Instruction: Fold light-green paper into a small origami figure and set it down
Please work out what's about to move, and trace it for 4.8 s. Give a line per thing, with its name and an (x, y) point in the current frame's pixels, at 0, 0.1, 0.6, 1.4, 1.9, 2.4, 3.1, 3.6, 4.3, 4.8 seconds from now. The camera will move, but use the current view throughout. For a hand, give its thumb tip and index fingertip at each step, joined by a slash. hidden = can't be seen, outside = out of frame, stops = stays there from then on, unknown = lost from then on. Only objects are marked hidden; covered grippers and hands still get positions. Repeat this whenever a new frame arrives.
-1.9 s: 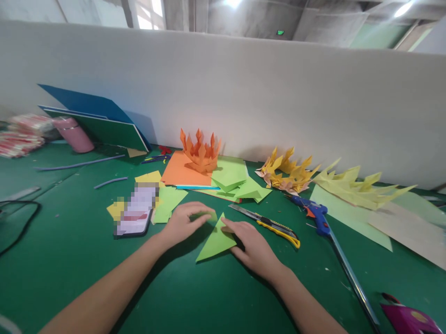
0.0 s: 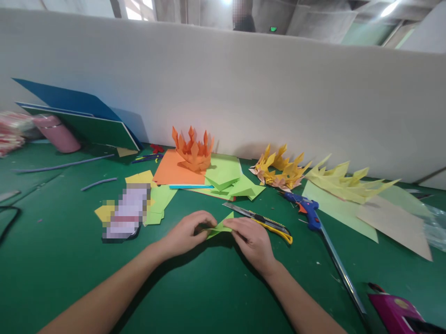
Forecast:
light-green origami paper: (220, 228) (220, 229) (215, 224) (217, 231) (217, 247) (221, 233) (220, 240) (222, 247) (220, 237) (219, 233)
left hand: (208, 233)/(218, 231) (204, 233)/(214, 231) (209, 220)/(209, 214) (223, 244)/(224, 225) (219, 235)/(221, 233) (224, 231)/(213, 233) (221, 228)/(213, 230) (223, 234)/(214, 236) (218, 225)/(209, 229) (217, 220)/(209, 225)
right hand: (231, 228)/(219, 226) (233, 228)/(219, 224) (233, 233)/(222, 235) (228, 225)/(234, 230) (225, 233)/(230, 233) (220, 234)/(215, 229) (219, 235)/(215, 229) (222, 228)/(227, 234) (219, 233)/(219, 233) (217, 235)/(218, 235)

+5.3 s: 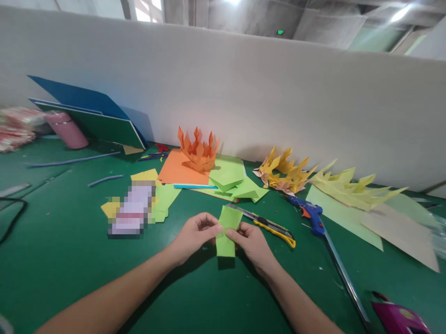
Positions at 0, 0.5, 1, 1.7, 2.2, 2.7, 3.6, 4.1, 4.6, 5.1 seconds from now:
light-green origami paper: (227, 231) (229, 235) (222, 228) (211, 230) (212, 230) (212, 230) (212, 230) (213, 231) (212, 225) (210, 224)
left hand: (225, 226)/(216, 227) (225, 235)/(217, 234) (219, 227)/(207, 224) (207, 227)/(210, 234) (207, 228)/(209, 236) (205, 229)/(209, 237) (206, 228)/(209, 238) (205, 229)/(210, 230) (207, 221)/(210, 211) (205, 216)/(206, 217)
right hand: (223, 231)/(222, 231) (226, 235)/(224, 235) (222, 229)/(223, 225) (218, 234)/(213, 228) (217, 234)/(218, 219) (217, 235)/(217, 217) (221, 241)/(217, 246) (225, 224)/(220, 210) (225, 227)/(222, 205) (224, 231)/(220, 208)

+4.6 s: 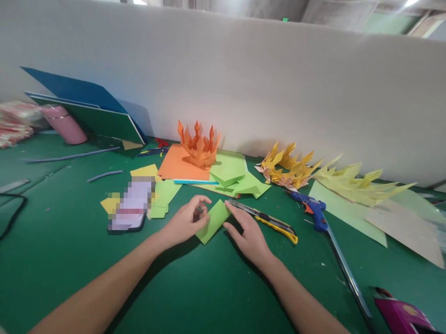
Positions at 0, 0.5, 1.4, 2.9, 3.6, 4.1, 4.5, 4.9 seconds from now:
left hand: (207, 217)/(211, 207) (205, 211)/(206, 212) (203, 221)/(209, 228) (201, 230)/(200, 233) (198, 228)/(201, 234) (199, 229)/(199, 238) (197, 228)/(198, 236) (196, 228)/(198, 234)
right hand: (226, 223)/(223, 201) (224, 226)/(221, 204) (233, 231)/(227, 233) (222, 233)/(214, 234) stops

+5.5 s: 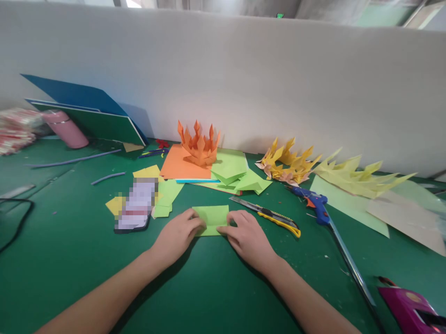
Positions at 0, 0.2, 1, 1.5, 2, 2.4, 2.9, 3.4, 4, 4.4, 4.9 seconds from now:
left hand: (200, 223)/(203, 231) (202, 231)/(210, 235) (196, 236)/(212, 236) (197, 235)/(212, 236) (199, 234)/(215, 236) (198, 238)/(216, 236) (200, 240)/(218, 235) (201, 237)/(218, 236) (199, 235)/(212, 237) (186, 232)/(198, 243) (202, 230)/(208, 231)
right hand: (225, 230)/(218, 230) (221, 233)/(217, 232) (221, 239)/(215, 238) (238, 229)/(226, 233) (237, 230)/(224, 232) (238, 229)/(226, 233) (238, 229)/(226, 233) (238, 230)/(226, 232) (238, 230)/(227, 237) (238, 228)/(229, 237) (227, 221)/(220, 208)

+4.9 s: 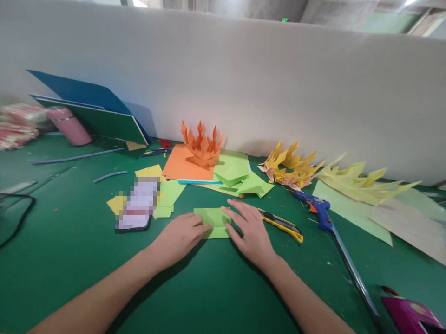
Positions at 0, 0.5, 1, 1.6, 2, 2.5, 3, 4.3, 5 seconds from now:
left hand: (203, 231)/(210, 233) (208, 230)/(209, 236) (201, 228)/(207, 225) (202, 229)/(207, 231) (202, 230)/(208, 232) (200, 231)/(210, 227) (200, 235)/(214, 230) (203, 235)/(214, 230) (199, 231)/(197, 225)
right hand: (230, 223)/(222, 210) (220, 223)/(213, 207) (220, 228)/(212, 226) (223, 226)/(214, 224) (222, 228)/(214, 227) (223, 229)/(215, 228) (224, 229)/(215, 228) (221, 229)/(213, 220) (232, 222)/(228, 221)

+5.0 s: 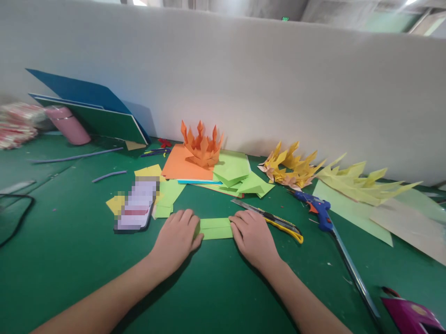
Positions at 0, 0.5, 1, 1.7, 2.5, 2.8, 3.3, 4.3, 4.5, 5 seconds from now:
light-green origami paper: (214, 228) (214, 230) (206, 230) (208, 250) (214, 237) (214, 239) (212, 232) stops
left hand: (198, 232)/(196, 225) (200, 231)/(201, 233) (199, 212)/(190, 203) (214, 234)/(218, 227) (218, 242)/(221, 228) (215, 235)/(216, 224) (210, 227)/(211, 221) (208, 227)/(203, 219) stops
right hand: (232, 222)/(227, 221) (225, 225)/(222, 226) (216, 241)/(212, 224) (210, 250)/(193, 252) (211, 237)/(215, 252) (208, 240)/(211, 253) (216, 233)/(219, 230) (218, 231)/(223, 235) (219, 231)/(222, 224) (219, 229)/(222, 233)

